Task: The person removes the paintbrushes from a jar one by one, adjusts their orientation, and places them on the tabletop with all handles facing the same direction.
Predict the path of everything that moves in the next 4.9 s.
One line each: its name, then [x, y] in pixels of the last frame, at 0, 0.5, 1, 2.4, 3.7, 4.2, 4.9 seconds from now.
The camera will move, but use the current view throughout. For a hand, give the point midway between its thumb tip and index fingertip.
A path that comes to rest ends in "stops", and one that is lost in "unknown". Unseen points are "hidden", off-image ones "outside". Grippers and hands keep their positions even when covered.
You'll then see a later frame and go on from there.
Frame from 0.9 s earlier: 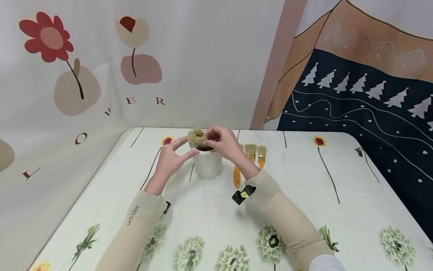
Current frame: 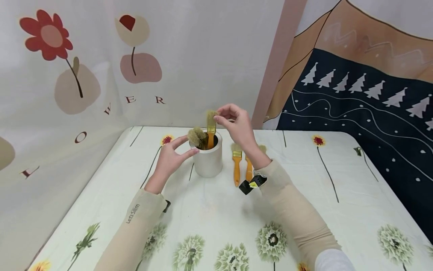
narrow orange-handled paintbrush: [211, 130] [216, 120] [234, 114] [271, 145] [269, 165] stops
right hand: [210, 115] [225, 99] [246, 91] [277, 122] [268, 148] [268, 148] [265, 136]

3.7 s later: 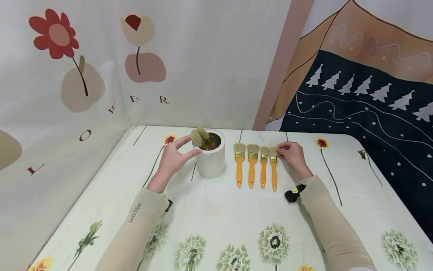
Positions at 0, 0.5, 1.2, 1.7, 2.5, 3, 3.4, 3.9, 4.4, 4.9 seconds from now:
wide orange-handled paintbrush: [204, 139] [204, 139] [204, 139] [204, 139] [204, 139] [202, 137] [201, 136] [202, 139] [210, 130] [227, 114]
right hand: [272, 149] [271, 150] [268, 137] [250, 127] [211, 131] [191, 137] [190, 140] [195, 135] [208, 115] [233, 92]

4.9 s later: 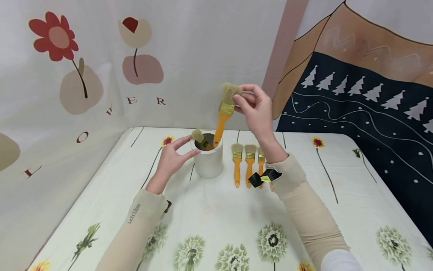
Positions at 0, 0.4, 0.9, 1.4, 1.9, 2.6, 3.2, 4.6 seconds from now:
wide orange-handled paintbrush: [225, 114] [251, 110] [280, 127] [285, 149] [283, 162] [282, 166] stops
right hand: [230, 93] [256, 90] [285, 105] [288, 129] [283, 143] [280, 148] [276, 132] [196, 125]

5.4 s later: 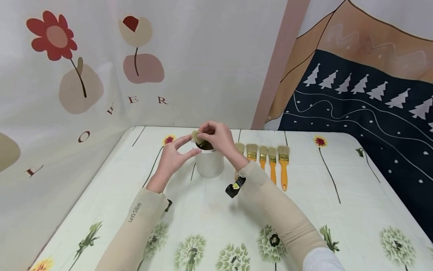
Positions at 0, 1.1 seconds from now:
small orange-handled paintbrush: [201, 141] [222, 114]
right hand: [192, 134] [224, 94]

